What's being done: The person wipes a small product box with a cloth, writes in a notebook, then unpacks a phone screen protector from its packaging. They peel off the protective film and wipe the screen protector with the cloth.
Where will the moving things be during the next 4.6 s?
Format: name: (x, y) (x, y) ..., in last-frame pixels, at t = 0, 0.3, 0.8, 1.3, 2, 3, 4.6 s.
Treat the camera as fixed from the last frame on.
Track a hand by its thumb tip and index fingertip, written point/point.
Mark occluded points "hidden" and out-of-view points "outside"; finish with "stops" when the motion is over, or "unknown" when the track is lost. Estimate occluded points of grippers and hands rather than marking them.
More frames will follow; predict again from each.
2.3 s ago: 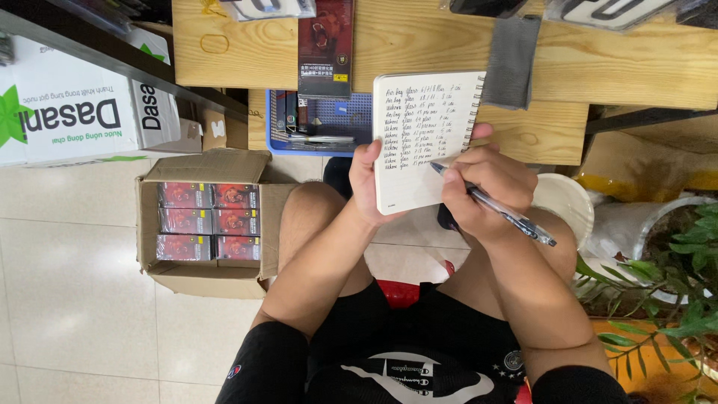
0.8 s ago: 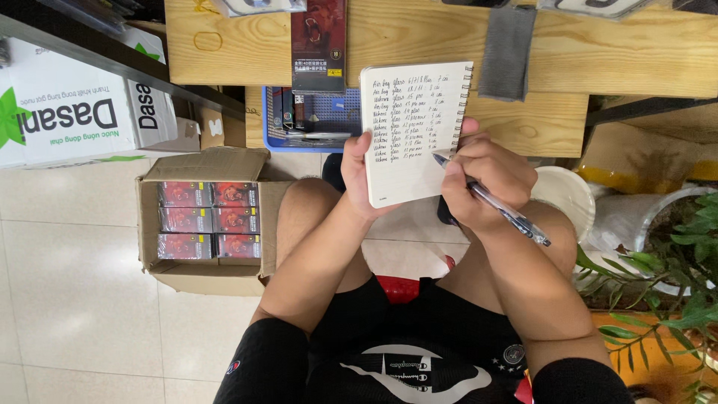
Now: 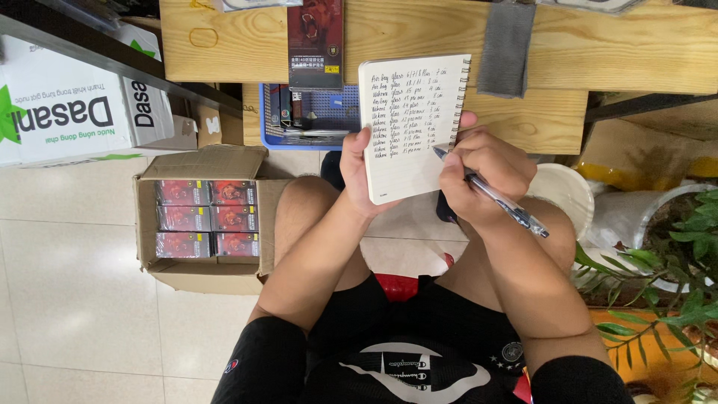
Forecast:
small spiral notebook: (412, 127) (411, 126) (411, 127) (410, 126) (405, 116) (592, 65) hidden
ballpoint pen: (491, 193) (489, 191) (488, 191) (491, 191) (513, 159) (639, 67) hidden
red and black screen protector box: (315, 43) (315, 43) (315, 43) (315, 43) (315, 43) (315, 43) (170, 126)
left hand: (370, 117)/(427, 85) (370, 114)/(427, 83) (372, 114)/(429, 84) (370, 111)/(428, 84) (376, 105)/(438, 77) (298, 69)/(268, 75) (217, 130)/(210, 137)
right hand: (449, 146)/(463, 172) (448, 142)/(463, 172) (452, 142)/(465, 170) (453, 143)/(466, 168) (511, 121)/(531, 85) (615, 64)/(624, 56) unknown

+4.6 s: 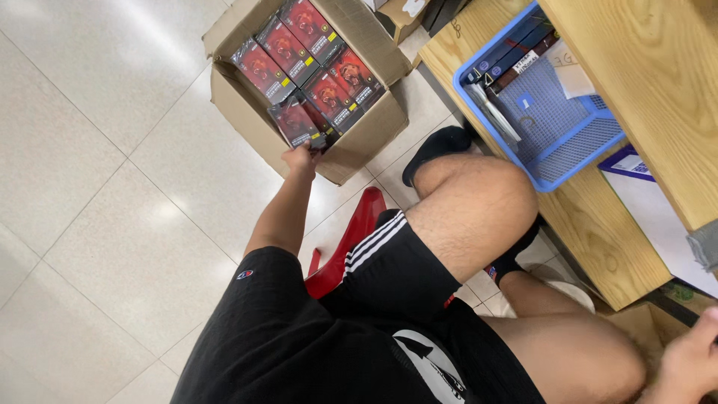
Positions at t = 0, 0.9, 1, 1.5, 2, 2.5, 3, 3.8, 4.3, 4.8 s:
red and black screen protector box: (298, 123) (309, 116) (308, 133) (296, 240) stops
red and black screen protector box: (523, 65) (523, 65) (523, 65) (523, 65) (395, 63) (396, 87) (465, 150) (484, 132) (483, 131) (491, 135)
gray cleaning cloth: (706, 245) (706, 245) (706, 245) (706, 245) (706, 245) (706, 245) (706, 245) (706, 245) (567, 116) (572, 130)
left hand: (307, 141)/(299, 146) (321, 135)/(298, 128) (317, 144)/(288, 131) (399, 114)/(401, 91) (384, 86)/(384, 72) (366, 74)/(363, 71) (384, 159)/(382, 133) (465, 122)/(480, 114) (445, 112)/(492, 118) (455, 115)/(498, 125)

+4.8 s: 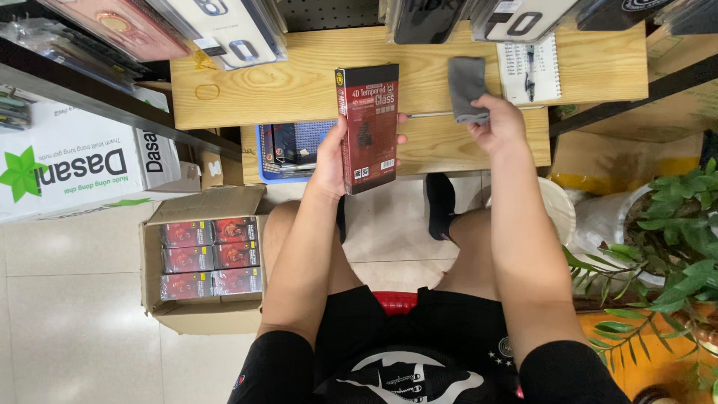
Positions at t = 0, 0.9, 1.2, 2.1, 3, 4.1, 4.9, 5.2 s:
red and black screen protector box: (369, 128) (370, 126) (361, 123) (394, 144) (407, 161) (389, 156) (357, 127) (358, 129)
gray cleaning cloth: (468, 89) (347, 134) (334, 163) (465, 81) (461, 80) (382, 120) (407, 119) (341, 158)
left hand: (342, 112)/(389, 108) (332, 107)/(390, 117) (323, 95)/(389, 114) (355, 123)/(400, 128) (375, 142)/(411, 152) (363, 129)/(405, 126) (339, 107)/(344, 90) (343, 110)/(344, 97)
right hand: (469, 103)/(484, 99) (388, 166)/(358, 150) (357, 198)/(340, 181) (453, 129)/(447, 113) (472, 92)/(464, 73) (401, 141)/(388, 125) (414, 146)/(426, 136) (375, 188)/(355, 183)

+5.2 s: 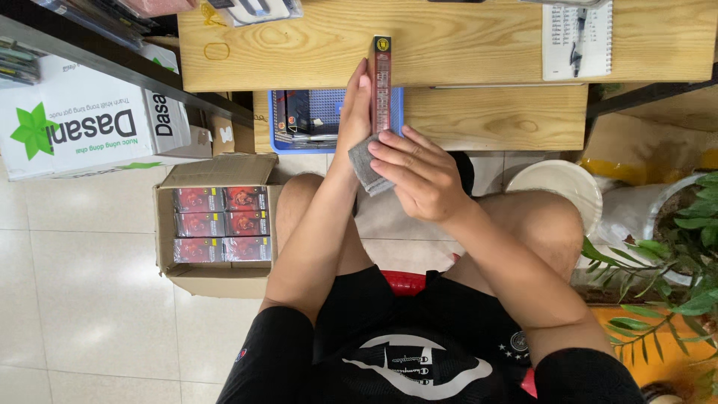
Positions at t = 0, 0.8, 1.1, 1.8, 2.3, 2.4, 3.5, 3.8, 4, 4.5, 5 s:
red and black screen protector box: (381, 103) (409, 129) (395, 108) (394, 114) (417, 147) (421, 149) (417, 147) (382, 105) (404, 138) (413, 129) (377, 107)
gray cleaning cloth: (370, 165) (463, 91) (375, 174) (377, 171) (415, 93) (450, 67) (501, 70) (394, 169) (434, 108) (453, 103) (392, 150)
left hand: (364, 79)/(365, 63) (399, 99)/(401, 75) (385, 89)/(384, 66) (367, 96)/(405, 87) (393, 119)/(427, 127) (395, 117)/(435, 128) (399, 116)/(409, 68) (363, 84)/(355, 42) (390, 109)/(384, 55) (396, 98)/(381, 62) (346, 78)/(390, 67)
right hand: (394, 170)/(373, 163) (464, 103)/(463, 74) (400, 177)/(374, 169) (401, 176)/(387, 160) (423, 106)/(422, 84) (457, 84)/(459, 58) (498, 97)/(498, 74) (422, 180)/(406, 157) (449, 122)/(449, 95) (457, 114)/(460, 88) (398, 164)/(388, 152)

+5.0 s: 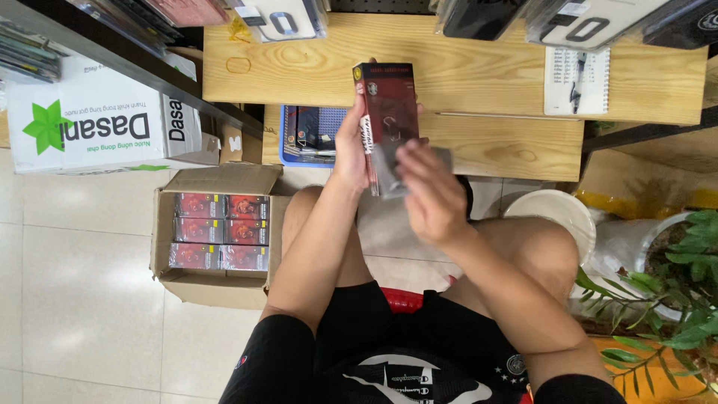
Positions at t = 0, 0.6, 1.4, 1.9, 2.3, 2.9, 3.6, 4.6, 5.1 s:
red and black screen protector box: (388, 127) (413, 171) (407, 170) (388, 123) (402, 139) (412, 149) (422, 155) (341, 99) (359, 113)
gray cleaning cloth: (402, 168) (439, 102) (416, 127) (440, 134) (439, 119) (440, 140) (459, 125) (389, 168) (405, 170)
left hand: (361, 98)/(403, 91) (403, 131)/(425, 145) (392, 118)/(418, 123) (351, 92)/(403, 93) (366, 110)/(404, 98) (425, 167)/(424, 113) (423, 199)/(430, 133) (289, 102)/(300, 71) (366, 134)/(306, 94)
right hand: (407, 182)/(398, 170) (448, 121)/(445, 97) (419, 142)/(407, 124) (451, 153)/(449, 128) (448, 143)/(441, 119) (467, 148)/(450, 130) (478, 138)/(456, 120) (397, 175)/(405, 151) (423, 157)/(419, 141)

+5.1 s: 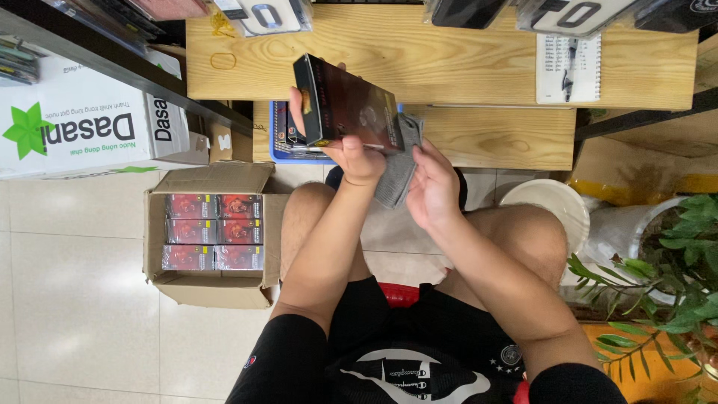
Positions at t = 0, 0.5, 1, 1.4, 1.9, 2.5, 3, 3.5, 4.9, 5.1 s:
red and black screen protector box: (349, 107) (350, 113) (350, 112) (321, 97) (367, 107) (389, 134) (406, 123) (399, 100) (405, 124) (407, 125)
gray cleaning cloth: (398, 164) (408, 145) (390, 175) (419, 148) (492, 83) (483, 60) stops
left hand: (356, 129)/(293, 89) (333, 136)/(286, 89) (362, 157)/(307, 104) (289, 102)/(257, 65) (336, 86)/(339, 42) (353, 103)/(407, 71) (387, 100)/(394, 68) (420, 124)/(372, 62) (399, 154)/(413, 86) (400, 158)/(411, 87)
right hand: (416, 150)/(411, 134) (424, 131)/(420, 124) (403, 153)/(399, 153) (437, 128)/(431, 129) (506, 66)/(524, 38) (491, 69)/(488, 50) (423, 113)/(430, 94) (408, 128)/(421, 108) (434, 120)/(428, 107) (434, 118)/(428, 109)

